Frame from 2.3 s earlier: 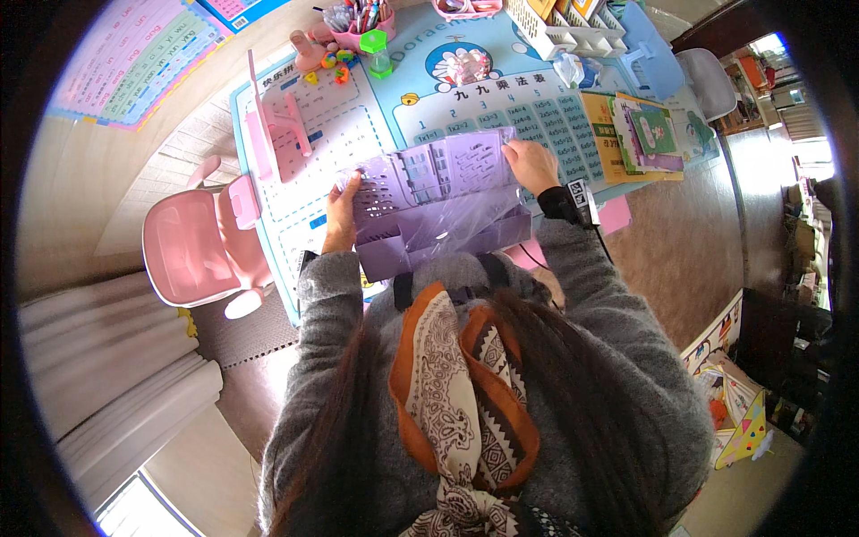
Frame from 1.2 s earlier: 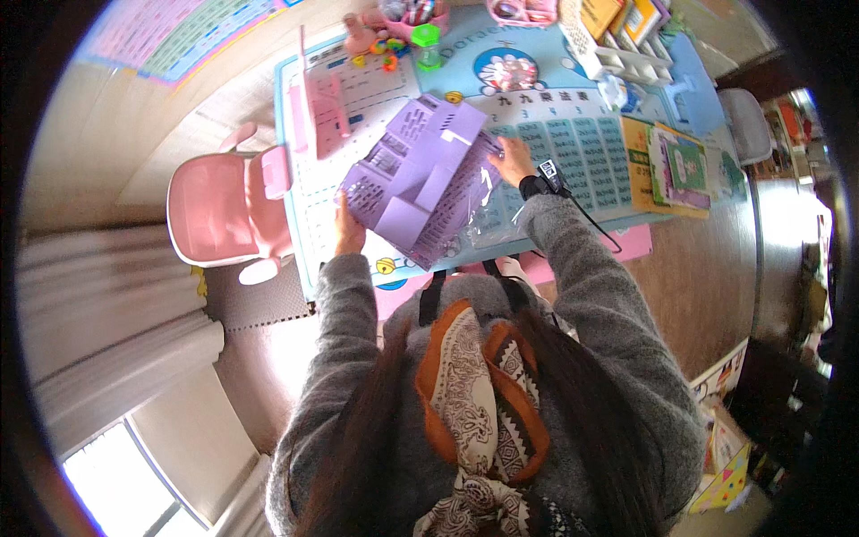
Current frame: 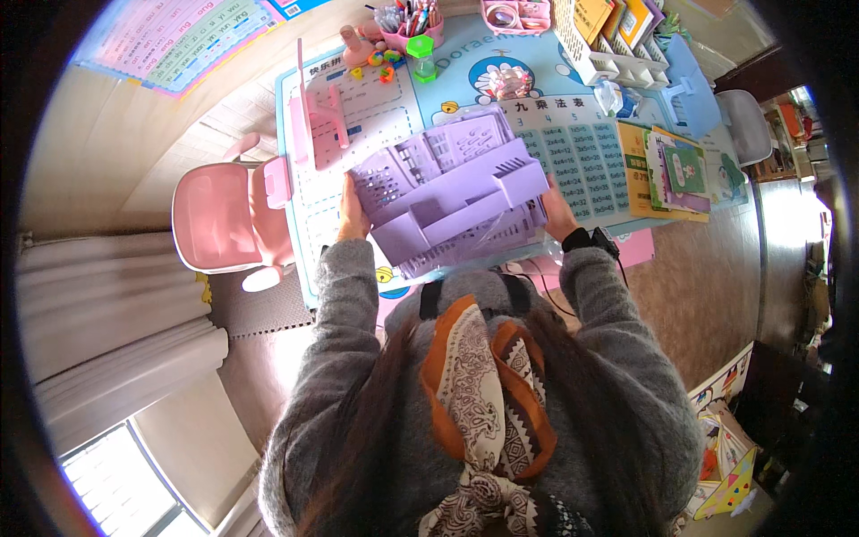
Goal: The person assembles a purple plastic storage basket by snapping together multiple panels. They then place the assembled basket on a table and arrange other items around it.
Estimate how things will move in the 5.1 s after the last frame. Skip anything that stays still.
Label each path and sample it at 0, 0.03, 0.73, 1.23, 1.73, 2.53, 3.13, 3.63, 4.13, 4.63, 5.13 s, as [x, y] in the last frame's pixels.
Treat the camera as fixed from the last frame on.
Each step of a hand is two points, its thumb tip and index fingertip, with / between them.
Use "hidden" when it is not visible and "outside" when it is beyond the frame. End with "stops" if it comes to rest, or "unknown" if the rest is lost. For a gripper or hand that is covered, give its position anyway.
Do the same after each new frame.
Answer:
purple compartment tray: [459, 211] [461, 211] [468, 230] [474, 230] [507, 225] [527, 236] [483, 213] [504, 162] [575, 140] [473, 218] [458, 198]
clear plastic bag: [483, 231] [482, 232] [436, 168] [445, 156] [404, 101] hidden hidden [470, 229] [442, 239] [231, 236] [405, 174]
purple ribbed base panel: [443, 181] [445, 183] [456, 177] [466, 171] [503, 157] [512, 161] [507, 140] [535, 123] [603, 107] [475, 172] [463, 165]
left hand: [344, 175]/[363, 169] [344, 174]/[363, 166] [365, 136]/[378, 143] [376, 124]/[386, 130] [397, 93]/[407, 93] [409, 114]/[418, 112] [415, 170]/[427, 167] [430, 180]/[438, 185] [397, 284]/[404, 285] [184, 318]/[171, 292] [350, 205]/[370, 183]
right hand: [537, 186]/[519, 179] [537, 192]/[522, 180] [528, 240]/[540, 205] [540, 235]/[547, 202] [584, 233]/[588, 196] [605, 241]/[606, 186] [573, 220]/[568, 221] [582, 204]/[574, 195] [620, 211]/[610, 196] [547, 225]/[536, 219] [517, 226]/[516, 149]

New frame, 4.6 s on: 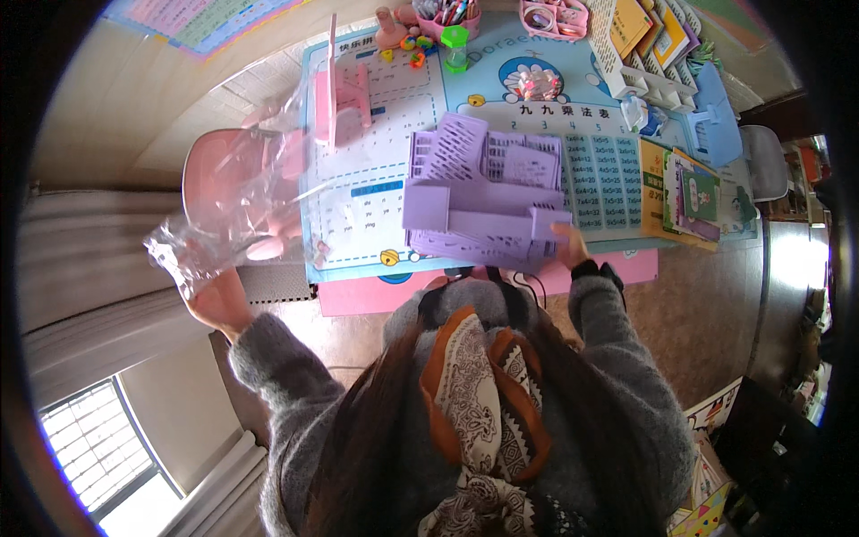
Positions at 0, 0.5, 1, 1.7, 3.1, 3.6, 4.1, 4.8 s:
purple compartment tray: [486, 213] [474, 191] [474, 191] [474, 191] [474, 191] [474, 191] [474, 191] [551, 170]
clear plastic bag: [242, 201] [428, 160] [576, 221] [714, 247] [736, 197] stops
purple ribbed base panel: [494, 168] [484, 163] [473, 157] stops
purple L-shaped slotted panel: [454, 161] [443, 156] [430, 149] stops
small clear packet of pink trinkets: [536, 85] [536, 85] [536, 85] [536, 85] [536, 85] [445, 76] [419, 84] [419, 84]
small sticker sheet: hidden hidden [311, 251] hidden [341, 230] stops
left hand: [184, 278]/[174, 251] [369, 183]/[391, 164] [298, 245]/[286, 256] [331, 222]/[322, 213] [373, 207]/[366, 205] [390, 214]/[390, 209] [401, 215]/[402, 211] [478, 200]/[460, 176]
right hand: [557, 229]/[547, 222] [532, 225]/[540, 150] [629, 209]/[623, 209] [742, 274]/[751, 264] [580, 109]/[589, 74] [458, 84]/[455, 68] [482, 105]/[479, 82] [608, 181]/[614, 154]

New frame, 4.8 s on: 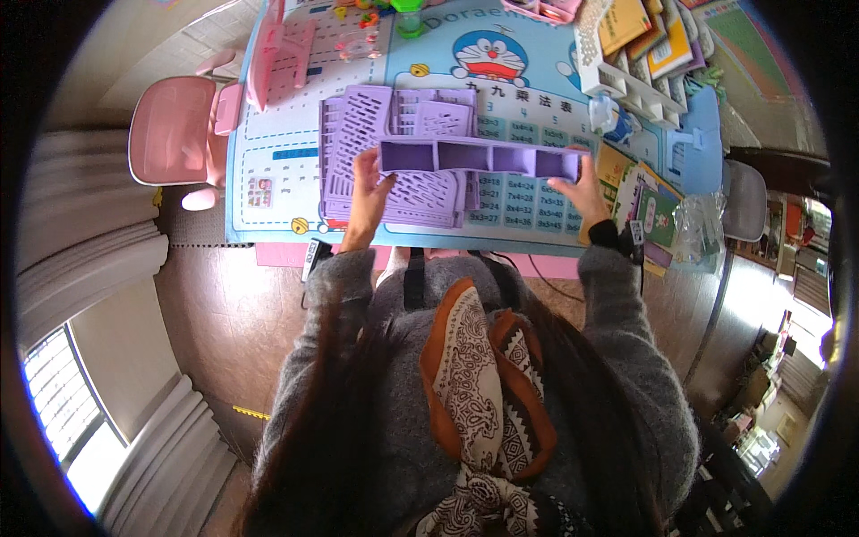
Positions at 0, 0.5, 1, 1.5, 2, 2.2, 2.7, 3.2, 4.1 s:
purple compartment tray: [481, 158] [571, 190] [604, 180] stops
purple L-shaped slotted panel: [369, 154] [369, 154] [369, 154] [383, 164] [362, 133] [363, 112] [504, 52] [558, 108] [547, 120]
left hand: [395, 178]/[380, 150] [504, 226]/[495, 215] [464, 191]/[460, 174] [353, 154]/[342, 144] [309, 136]/[317, 129] [305, 119]/[311, 112] [381, 66]/[381, 52] [420, 94]/[426, 88] [451, 162]/[461, 159]
right hand: [551, 180]/[566, 153] [610, 157]/[614, 133] [657, 156]/[666, 149] [439, 184]/[443, 148] [466, 147]/[465, 141] [491, 126]/[483, 119] outside [629, 88]/[626, 79] [603, 102]/[593, 96]

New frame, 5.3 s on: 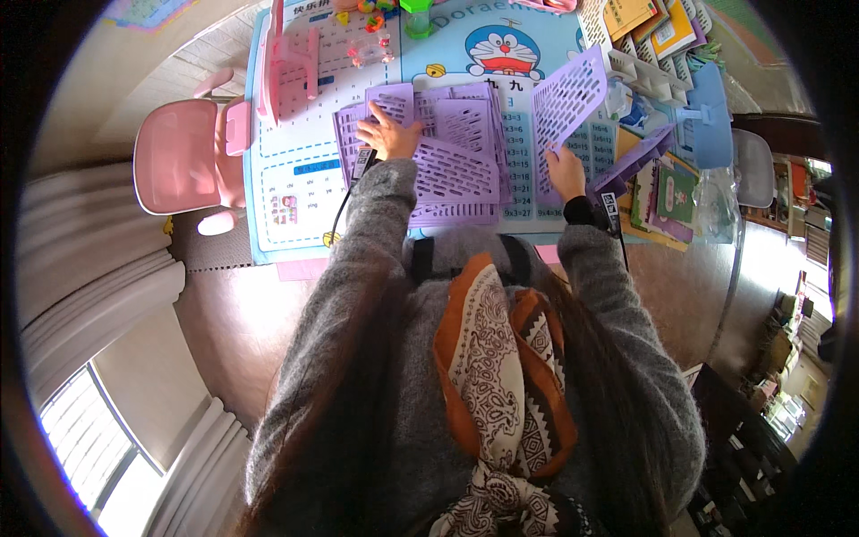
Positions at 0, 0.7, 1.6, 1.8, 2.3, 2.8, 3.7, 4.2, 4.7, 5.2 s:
purple L-shaped slotted panel: [564, 110] [619, 95] [637, 75] [636, 80] [570, 70] [579, 78] [572, 46] [590, 90] [571, 115] [571, 116]
purple L-shaped slotted panel: [416, 168] [536, 65] [538, 47] [549, 64] [575, 71] [581, 70] [573, 35] [578, 87] [572, 115] [578, 119]
stack of purple slotted panels: hidden [459, 183] [459, 183] [459, 183] [459, 183] [459, 183] [459, 183] [459, 183] [467, 180] [499, 180]
left hand: [423, 126]/[365, 105] [474, 66]/[467, 86] [470, 94]/[469, 80] [477, 122]/[485, 108] [544, 152]/[544, 124] [515, 110]/[527, 104] [512, 80]/[519, 65] [493, 135]/[485, 115] [455, 174]/[432, 148] [455, 181]/[456, 167]
right hand: [548, 150]/[552, 147] [577, 129]/[574, 125] [604, 116]/[602, 116] [608, 111]/[605, 108] [545, 116]/[545, 116] [565, 117]/[561, 108] [591, 75]/[581, 80] [562, 131]/[573, 127] [552, 149]/[563, 138] [554, 150]/[561, 141]

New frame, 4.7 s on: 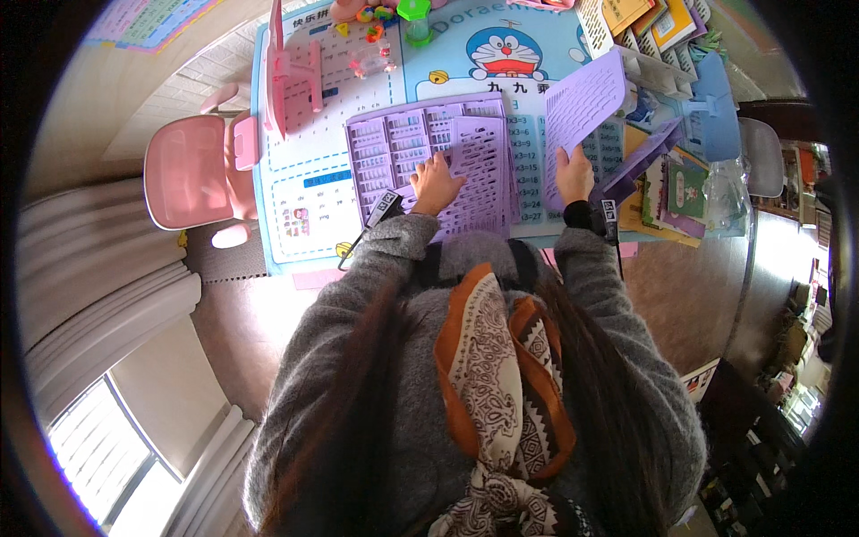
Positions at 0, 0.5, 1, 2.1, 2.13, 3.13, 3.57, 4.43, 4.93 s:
purple L-shaped slotted panel: [577, 114] [577, 116] [630, 110] [630, 140] [630, 142] [616, 118] [601, 73] [619, 29] [633, 43]
purple L-shaped slotted panel: [576, 117] [576, 118] [627, 112] [626, 142] [626, 144] [616, 118] [601, 73] [619, 29] [633, 43]
stack of purple slotted panels: [472, 191] [491, 188] [573, 125] [587, 141] [586, 142] [603, 115] [601, 73] outside [636, 10]
left hand: [465, 179]/[440, 155] [464, 187]/[465, 173] [564, 154]/[561, 154] [569, 207]/[562, 154] [569, 205]/[562, 153] [554, 128]/[558, 130] [530, 78]/[546, 77] [532, 75]/[551, 69] [524, 71]/[538, 63]
right hand: [560, 151]/[570, 138] [562, 151]/[568, 141] [588, 151]/[589, 145] [579, 174]/[580, 166] [579, 174]/[580, 167] [610, 136]/[608, 123] [608, 83]/[608, 72] [583, 86]/[592, 72] [601, 97]/[599, 87]

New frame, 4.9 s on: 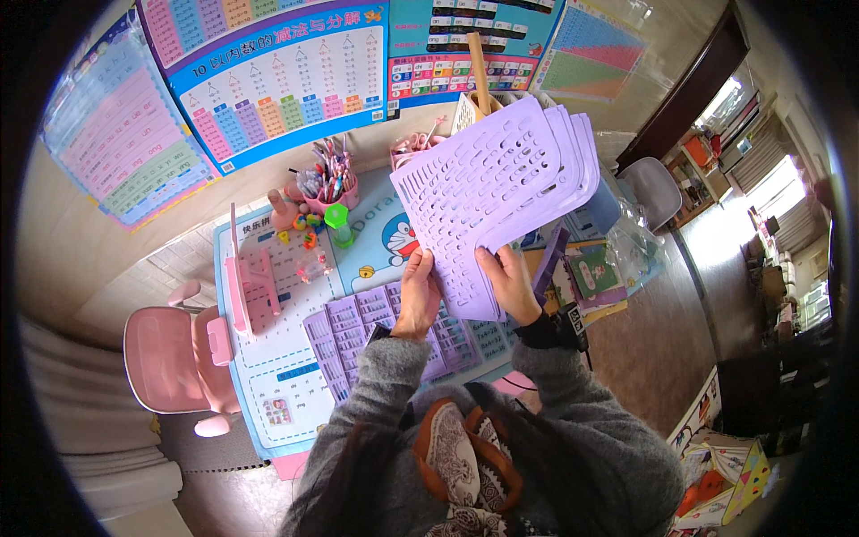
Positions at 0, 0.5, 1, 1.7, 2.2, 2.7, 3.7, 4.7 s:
purple L-shaped slotted panel: [494, 195] [498, 198] [506, 213] [533, 222] [496, 228] [498, 235] [506, 227] [466, 251]
purple L-shaped slotted panel: [494, 195] [498, 198] [506, 213] [533, 222] [496, 228] [498, 235] [506, 227] [466, 251]
stack of purple slotted panels: [470, 195] [469, 195] [469, 208] [464, 231] [459, 226] [488, 234] [470, 217] [461, 251]
left hand: [426, 252]/[434, 241] [430, 253]/[440, 241] [418, 251]/[426, 242] [397, 272]/[407, 248] [371, 193]/[376, 186] [417, 227]/[439, 220] [436, 306]/[462, 302] [491, 259]/[443, 194]
right hand: [480, 252]/[479, 244] [488, 246]/[486, 241] [497, 242]/[497, 233] [524, 228]/[518, 220] [505, 244]/[499, 234] [505, 250]/[501, 241] [499, 267]/[485, 254] [473, 311]/[478, 293]

